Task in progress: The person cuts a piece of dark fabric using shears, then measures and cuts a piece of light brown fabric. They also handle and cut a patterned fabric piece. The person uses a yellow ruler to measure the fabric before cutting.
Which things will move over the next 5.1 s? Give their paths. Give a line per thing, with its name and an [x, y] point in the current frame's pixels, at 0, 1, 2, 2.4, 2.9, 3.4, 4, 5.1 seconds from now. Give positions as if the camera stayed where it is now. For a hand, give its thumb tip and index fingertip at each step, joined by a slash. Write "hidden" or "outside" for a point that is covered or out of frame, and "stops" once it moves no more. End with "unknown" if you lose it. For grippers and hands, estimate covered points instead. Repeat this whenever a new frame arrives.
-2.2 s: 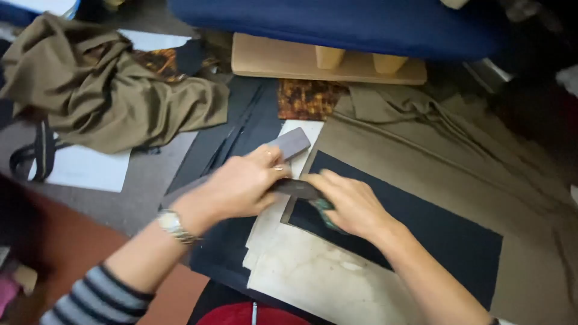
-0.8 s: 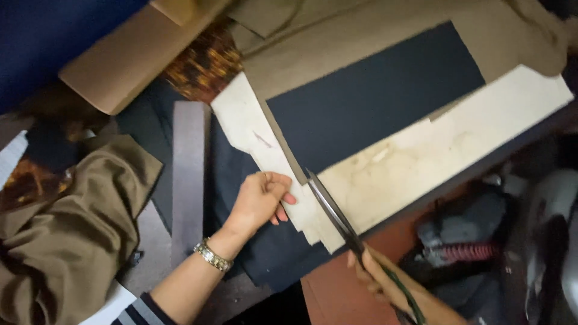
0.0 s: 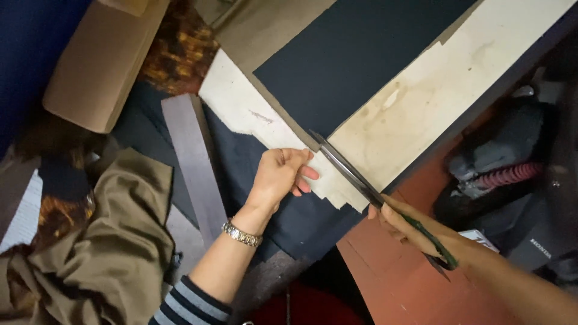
green-handled tailor's shears: [379, 202] [374, 192] [365, 180] [359, 173] [343, 154] [343, 153] [329, 135] outside
left hand: [306, 150]/[314, 160] [314, 143]/[314, 156] [309, 152]/[313, 153] [312, 150]/[315, 155] [312, 150]/[314, 155] [314, 151]/[314, 156] [312, 156]/[317, 157] [323, 137]/[328, 161]
right hand: [383, 206]/[371, 221] [369, 197]/[343, 175] [358, 182]/[365, 200] [347, 172]/[333, 161] [335, 151]/[351, 177] [339, 152]/[354, 180] [315, 128]/[328, 159] outside/[561, 89]

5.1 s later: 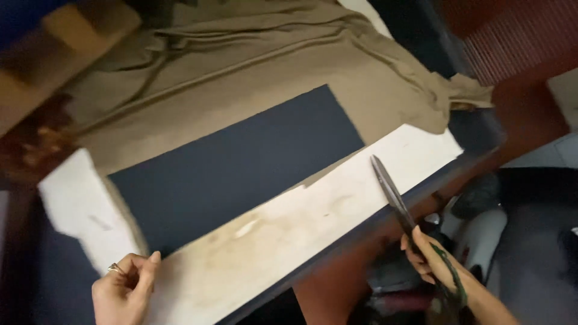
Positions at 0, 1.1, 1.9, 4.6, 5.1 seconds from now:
green-handled tailor's shears: [413, 233] [420, 202] [416, 186] hidden hidden
thin brown fabric strip: [129, 219] [97, 196] [94, 219] stops
left hand: [155, 255]/[151, 283] [136, 218]/[118, 205] [326, 167]/[330, 151] outside outside
right hand: [417, 228]/[403, 250] [428, 207]/[421, 226] [420, 183]/[411, 206] unknown

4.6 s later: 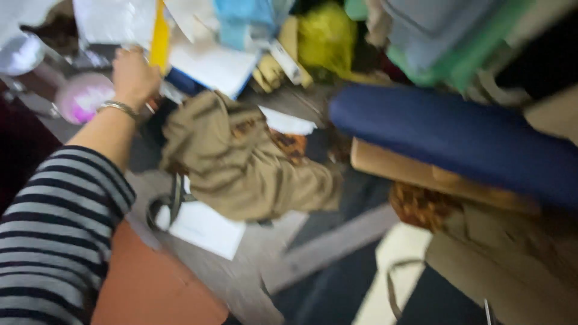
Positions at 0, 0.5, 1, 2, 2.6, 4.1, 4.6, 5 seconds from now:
yellow ruler: [160, 32] [167, 0] [179, 174] outside stops
thin brown fabric strip: [391, 275] [391, 275] [391, 275] [391, 275] [390, 271] [404, 279] hidden hidden
left hand: [151, 69]/[143, 60] [157, 48]/[155, 53] [204, 205]/[197, 190] [407, 301]/[412, 279] [392, 267]/[384, 263] [406, 278]/[405, 273] outside [480, 282]/[485, 262]

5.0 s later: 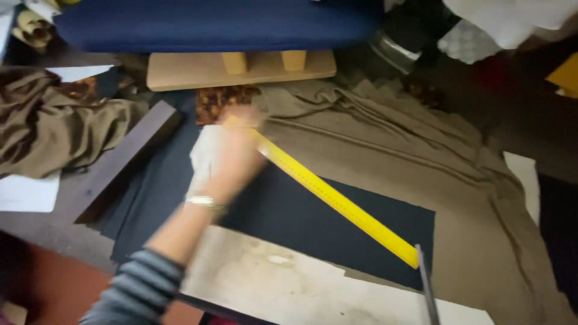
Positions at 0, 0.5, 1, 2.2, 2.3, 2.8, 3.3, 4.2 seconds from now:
green-handled tailor's shears: hidden [461, 290] [462, 304] [467, 303] [465, 300] [470, 289] [461, 297] outside
long grey weight bar: [124, 161] [95, 159] [95, 157] [95, 157] [95, 157] [95, 157] [95, 157] hidden
yellow ruler: [325, 191] [325, 191] [321, 189] [307, 209] [305, 207] [307, 203] [304, 202] [289, 201]
left hand: [265, 140]/[261, 120] [141, 139]/[127, 115] [268, 158]/[274, 144] [195, 173]/[198, 169] [195, 176]/[195, 167] [206, 180]/[211, 167] [206, 181]/[211, 170] [271, 205]/[276, 187]

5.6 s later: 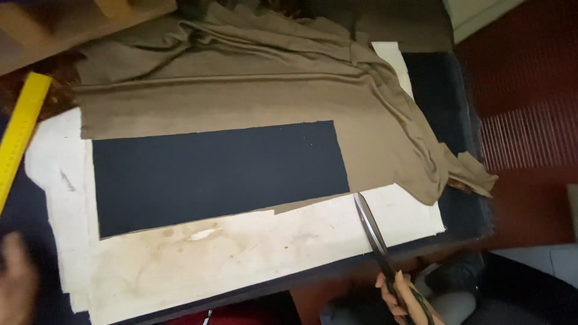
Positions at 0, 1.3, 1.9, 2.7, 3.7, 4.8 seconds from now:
green-handled tailor's shears: [391, 275] [370, 244] [370, 238] [374, 241] [391, 201] [416, 180]
left hand: [23, 246]/[10, 239] [273, 183]/[277, 162] [275, 181]/[278, 161] [276, 182]/[280, 160] [287, 209]/[287, 194] [346, 200]/[356, 204]
right hand: [397, 267]/[376, 286] [374, 242]/[356, 257] [372, 236]/[361, 258] [379, 233]/[357, 257] [377, 206]/[386, 209] [428, 185]/[427, 193]

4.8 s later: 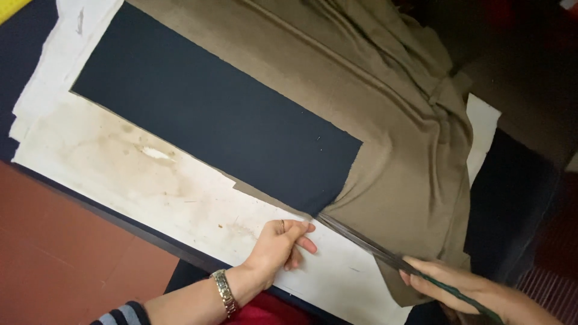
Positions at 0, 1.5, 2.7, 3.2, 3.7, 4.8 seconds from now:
green-handled tailor's shears: [401, 263] [392, 259] [381, 262] [382, 257] [382, 255] [367, 247]
left hand: [307, 222]/[314, 234] [314, 222]/[322, 231] [318, 228]/[318, 234] [313, 229]/[319, 234] [310, 230]/[320, 234] [314, 234]/[320, 239]
right hand: [409, 277]/[402, 285] [419, 278]/[405, 271] [385, 273]/[382, 283] [379, 271]/[391, 277] [379, 268]/[389, 273] [361, 255]/[376, 264]

